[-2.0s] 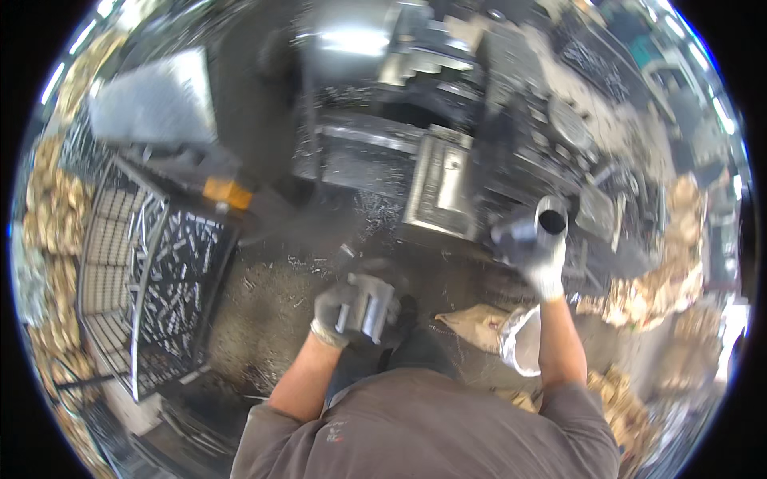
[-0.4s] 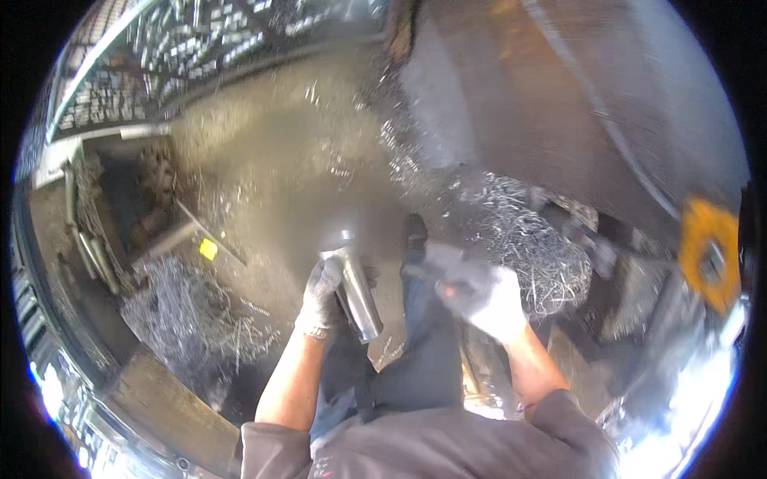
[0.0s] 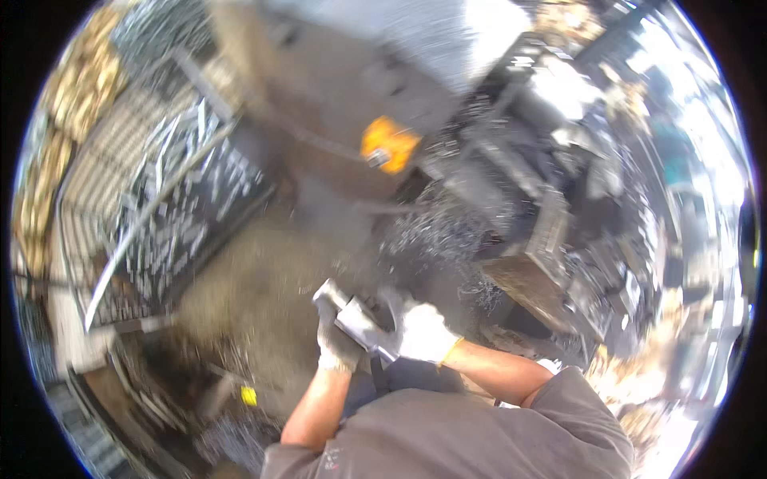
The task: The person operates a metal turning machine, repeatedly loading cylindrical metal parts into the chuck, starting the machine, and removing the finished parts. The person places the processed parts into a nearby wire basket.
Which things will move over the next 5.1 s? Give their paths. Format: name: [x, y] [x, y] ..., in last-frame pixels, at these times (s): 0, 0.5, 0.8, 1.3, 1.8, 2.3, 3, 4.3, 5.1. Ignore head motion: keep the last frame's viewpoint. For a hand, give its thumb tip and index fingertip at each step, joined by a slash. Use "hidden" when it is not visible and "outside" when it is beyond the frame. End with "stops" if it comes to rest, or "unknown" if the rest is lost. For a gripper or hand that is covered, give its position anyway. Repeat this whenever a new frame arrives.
flared steel tube: [354, 320] [648, 159] [601, 166] [588, 158] [629, 159] [629, 159] hidden hidden hidden
split steel sleeve: [362, 326] [649, 177] [597, 167] hidden hidden hidden hidden hidden hidden
left hand: [317, 299]/[348, 283] [419, 213]/[423, 210] [304, 190]/[320, 200] [311, 170]/[325, 184] [374, 155]/[343, 143] [581, 3]/outside outside outside outside
right hand: [363, 331]/[374, 300] [647, 191]/[657, 165] [607, 193]/[604, 175] [590, 180]/[589, 172] [653, 205]/[657, 190] [609, 285]/[611, 268] outside/[283, 478] outside outside

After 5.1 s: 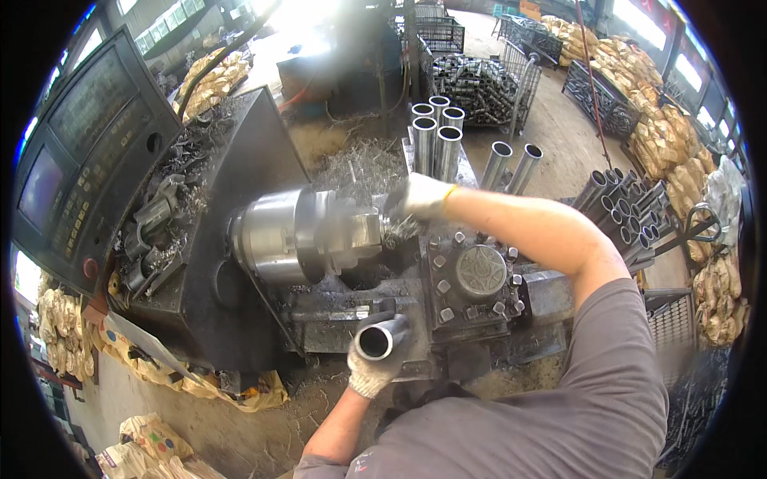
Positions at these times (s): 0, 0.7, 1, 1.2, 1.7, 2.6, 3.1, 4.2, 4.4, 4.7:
flared steel tube: [391, 229] [391, 229] [391, 229] [391, 229] [391, 229] [408, 206] [382, 369] [492, 358] stops
split steel sleeve: hidden hidden hidden hidden hidden [443, 204] [396, 373] [400, 346] [395, 346] [387, 352]
flared steel tube: [380, 339] [412, 333] [412, 333] [412, 333] [412, 333] [412, 333] [412, 333] [338, 351] [344, 362] [370, 331]
left hand: [411, 338]/[395, 319] [345, 294]/[332, 257] [307, 248]/[295, 203] [301, 238]/[298, 190] [316, 220]/[311, 179] [308, 226]/[285, 188] [391, 359]/[382, 345] [293, 323]/[335, 318] [299, 331]/[342, 322] [332, 326]/[362, 301]
right hand: [390, 220]/[388, 213] [398, 212]/[389, 186] [409, 234]/[406, 223] [476, 237]/[473, 234] [388, 197]/[389, 183] [455, 238]/[465, 199] [399, 400]/[406, 375] [401, 363]/[407, 352] [390, 358]/[398, 348] [378, 390]/[386, 329]

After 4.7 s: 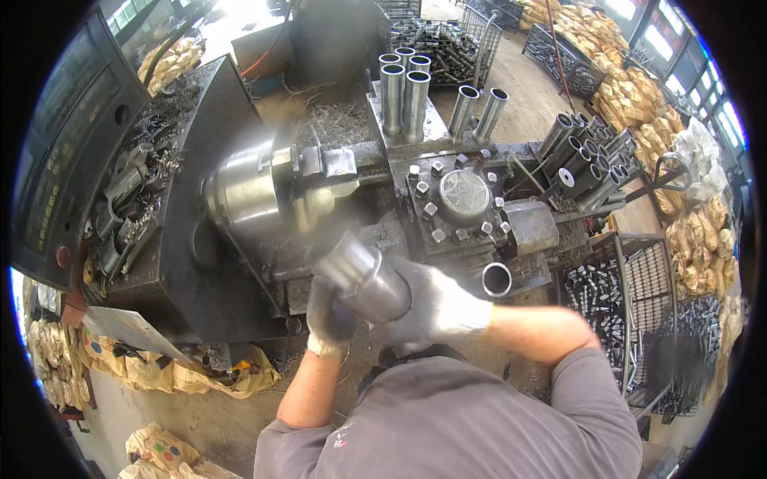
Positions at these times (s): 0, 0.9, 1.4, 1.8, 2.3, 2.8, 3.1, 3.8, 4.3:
flared steel tube: [482, 284] [482, 284] [482, 284] [482, 284] [482, 284] [359, 468] outside hidden outside
split steel sleeve: [378, 289] [371, 174] hidden hidden hidden hidden hidden hidden hidden
flared steel tube: [357, 268] [378, 171] [367, 166] [367, 166] [367, 166] [367, 166] hidden hidden hidden
left hand: [315, 276]/[340, 247] [228, 387]/[244, 385] [214, 385]/[217, 386] [100, 219]/[74, 202] [343, 393]/[340, 391] [404, 478]/[403, 477] outside [556, 450]/[566, 444] [579, 476]/[584, 466]
right hand: [376, 330]/[372, 266] [400, 186]/[396, 170] [405, 148]/[402, 125] [538, 231]/[535, 219] [496, 294]/[496, 266] [330, 418]/[332, 428] outside outside outside

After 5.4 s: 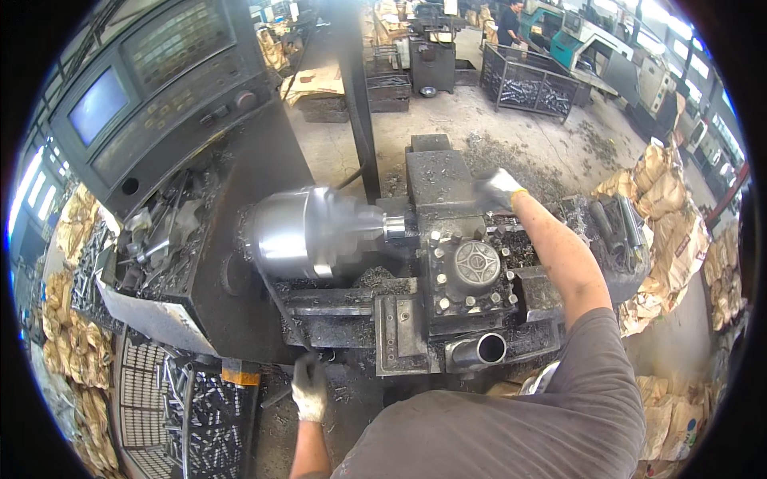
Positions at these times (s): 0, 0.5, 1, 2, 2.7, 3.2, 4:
flared steel tube: [394, 225] [394, 225] [392, 225] [395, 356] [517, 425] hidden hidden
split steel sleeve: hidden hidden hidden [405, 360] [392, 337] [384, 391] [386, 235]
flared steel tube: [477, 352] [477, 352] [477, 352] [477, 352] [477, 352] [451, 375] [363, 227]
lathe chuck: [300, 232] [312, 221] [298, 234] stops
left hand: [318, 367]/[314, 361] [321, 202]/[313, 178] [338, 245]/[303, 202] [398, 330]/[398, 327] [374, 345]/[366, 323] [362, 357]/[406, 368] [320, 305]/[316, 262]
right hand: [475, 190]/[473, 188] [494, 166]/[501, 161] [402, 242]/[406, 236] [398, 380]/[407, 354] [524, 450]/[531, 437] [440, 380]/[443, 357] [389, 274]/[387, 210]

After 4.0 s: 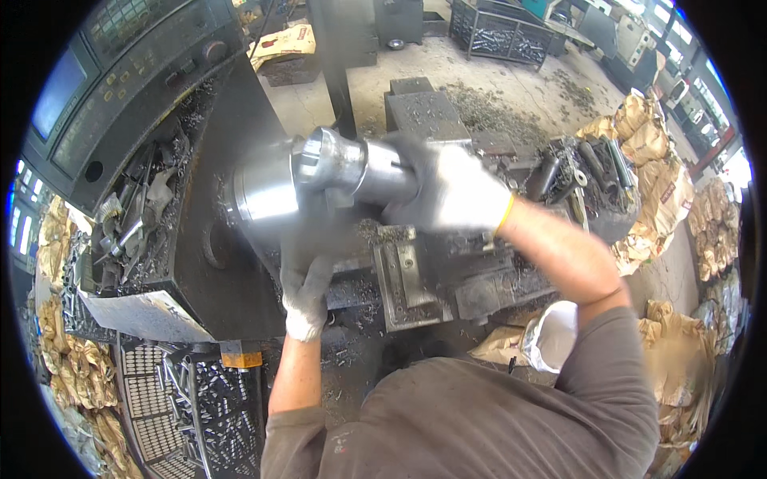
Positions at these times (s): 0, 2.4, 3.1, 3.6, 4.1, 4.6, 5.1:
flared steel tube: hidden hidden hidden hidden [195, 374] [187, 442] outside
left hand: [321, 261]/[307, 215] outside outside outside [202, 456]/[204, 454] [196, 442]/[206, 442] outside
right hand: [394, 215]/[382, 147] [350, 447]/[343, 438] outside [211, 448]/[210, 444] [190, 372]/[200, 369] [198, 430]/[205, 432] [232, 421]/[237, 412]

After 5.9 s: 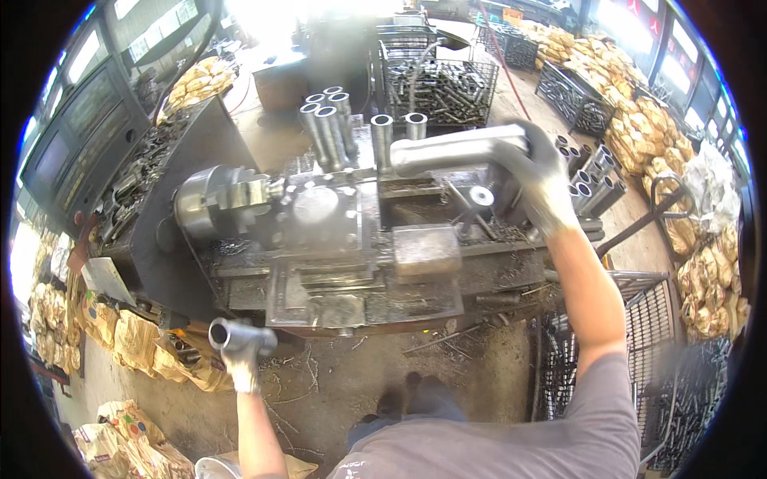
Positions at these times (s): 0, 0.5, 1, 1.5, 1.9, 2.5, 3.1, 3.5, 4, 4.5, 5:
split steel sleeve: hidden hidden hidden hidden hidden hidden [271, 308] [269, 334] [273, 308] [256, 283] [244, 181]
flared steel tube: [276, 188] [276, 188] [276, 188] [276, 188] [276, 188] [291, 182] [227, 292] [276, 320] [320, 287] stops
flared steel tube: [241, 336] [271, 272] [268, 265] [268, 265] [268, 265] [268, 265] [268, 265] [268, 265] [252, 259] [224, 294] [216, 181]
flared steel tube: [455, 150] [362, 135] stops
left hand: [259, 335]/[239, 322] [300, 292]/[285, 268] [228, 212]/[209, 176] [231, 187]/[234, 160] [225, 192]/[213, 160] [228, 193]/[216, 164] [255, 297]/[266, 288] [251, 312]/[271, 312] [264, 261]/[258, 245] [205, 277]/[233, 271] [287, 242]/[291, 236]
right hand: [499, 145]/[507, 126] [357, 122]/[363, 115] [289, 207]/[305, 201] [293, 153]/[303, 155] [280, 146]/[283, 136] [321, 199]/[325, 191] [268, 332]/[284, 293] [300, 358]/[309, 346] [366, 339]/[378, 320] [254, 287]/[272, 284] [263, 203]/[254, 164]

